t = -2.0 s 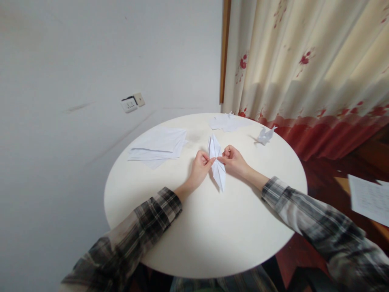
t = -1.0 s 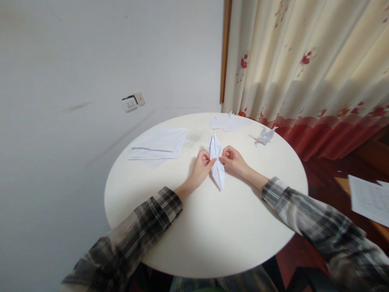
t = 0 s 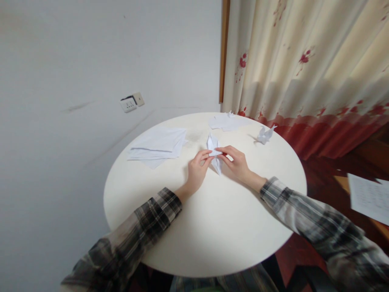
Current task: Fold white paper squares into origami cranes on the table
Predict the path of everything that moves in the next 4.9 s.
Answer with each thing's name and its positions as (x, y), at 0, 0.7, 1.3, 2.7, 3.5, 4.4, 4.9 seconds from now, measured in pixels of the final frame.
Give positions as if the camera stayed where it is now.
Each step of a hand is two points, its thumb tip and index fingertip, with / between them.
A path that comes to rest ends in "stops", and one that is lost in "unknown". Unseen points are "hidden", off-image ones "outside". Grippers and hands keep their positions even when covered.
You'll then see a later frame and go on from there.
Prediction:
left hand: (213, 158)/(212, 153) (214, 158)/(214, 155) (210, 159)/(212, 158) (216, 162)/(216, 163) (212, 156)/(212, 162) (214, 158)/(215, 149) (214, 157)/(212, 149)
right hand: (220, 156)/(215, 152) (221, 157)/(215, 154) (218, 160)/(213, 156) (216, 158)/(218, 161) (214, 162)/(215, 160) (218, 155)/(222, 164) (217, 157)/(215, 159)

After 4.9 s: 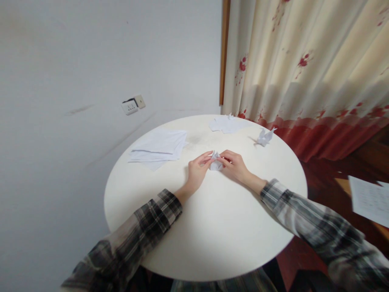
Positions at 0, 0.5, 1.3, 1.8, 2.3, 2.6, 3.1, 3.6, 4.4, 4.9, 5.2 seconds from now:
partly folded white paper crane: (215, 161) (215, 157) (209, 155) (214, 154) (220, 154) (219, 153) (220, 152) (215, 155) (215, 154) (211, 155) (216, 159)
left hand: (215, 160)/(212, 152) (217, 164)/(216, 160) (215, 160)/(210, 162) (215, 162)/(209, 162) (217, 163)/(216, 161) (217, 164)/(215, 161) (215, 159)/(214, 158) (214, 162)/(213, 161) (216, 162)/(212, 153) (215, 160)/(214, 162) (218, 163)/(216, 166)
right hand: (218, 159)/(216, 161) (215, 165)/(218, 166) (216, 162)/(222, 167) (213, 169)/(223, 171) (214, 166)/(222, 169) (214, 167)/(223, 170) (218, 165)/(218, 167) (217, 166)/(217, 170) (216, 164)/(219, 174) (217, 161)/(219, 168) (224, 155)/(219, 156)

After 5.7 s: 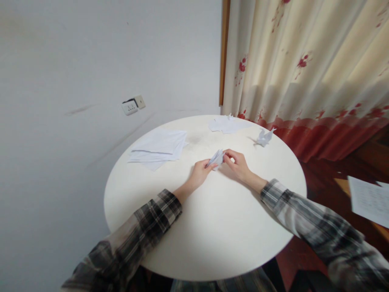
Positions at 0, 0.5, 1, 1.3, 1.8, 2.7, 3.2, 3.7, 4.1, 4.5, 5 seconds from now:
partly folded white paper crane: (216, 159) (217, 158) (224, 165) (224, 165) (223, 165) (223, 168) (218, 159) stops
left hand: (217, 164)/(215, 168) (216, 164)/(217, 167) (222, 171)/(224, 172) (222, 169)/(223, 171) (223, 167)/(222, 175) (223, 170)/(222, 176) (217, 162)/(218, 166) (214, 160)/(213, 158) stops
right hand: (224, 156)/(221, 160) (217, 161)/(217, 159) (215, 169)/(208, 163) (217, 165)/(208, 163) (219, 162)/(210, 161) (224, 156)/(215, 159) (220, 156)/(220, 160) (218, 158)/(217, 160) (218, 161)/(216, 161) (218, 162)/(215, 162) (216, 164)/(216, 164)

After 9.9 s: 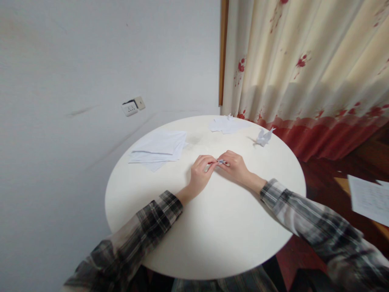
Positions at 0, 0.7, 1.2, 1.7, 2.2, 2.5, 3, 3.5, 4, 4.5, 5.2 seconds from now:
left hand: (216, 163)/(217, 164) (217, 164)/(217, 165) (217, 163)/(216, 164) (217, 164)/(218, 165) (217, 163)/(215, 162) (217, 163)/(216, 163) (216, 164)/(218, 165) (217, 164)/(214, 161) (218, 162)/(218, 165) (221, 163)/(219, 168) (223, 168)/(221, 169)
right hand: (216, 164)/(217, 165) (217, 165)/(217, 167) (218, 165)/(217, 167) (218, 164)/(218, 166) (217, 164)/(218, 166) (218, 164)/(218, 166) (218, 164)/(218, 165) (217, 164)/(218, 165) (220, 157)/(222, 160) (227, 150)/(227, 162) (227, 150)/(228, 163)

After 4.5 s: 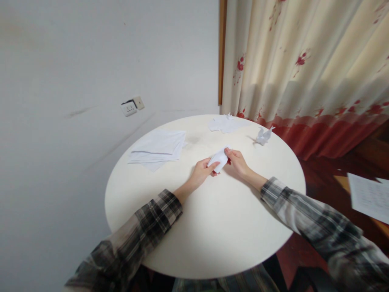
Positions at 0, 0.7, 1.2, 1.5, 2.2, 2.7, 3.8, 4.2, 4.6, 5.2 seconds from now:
partly folded white paper crane: (219, 161) (220, 161) (219, 155) (217, 154) (216, 157) (215, 158) (213, 156) (211, 154) stops
left hand: (220, 162)/(219, 166) (223, 167)/(221, 168) (217, 160)/(216, 162) (216, 159)/(212, 163) (210, 158)/(207, 155) (210, 161)/(208, 157) (210, 159)/(210, 159) (205, 158)/(204, 157) (206, 154)/(207, 155) (209, 154)/(210, 155)
right hand: (226, 148)/(226, 160) (226, 148)/(227, 161) (219, 156)/(221, 159) (220, 155)/(222, 157) (222, 153)/(221, 152) (220, 157)/(222, 155) (219, 158)/(219, 159) (217, 158)/(215, 157) (217, 156)/(215, 159) (213, 158)/(213, 150)

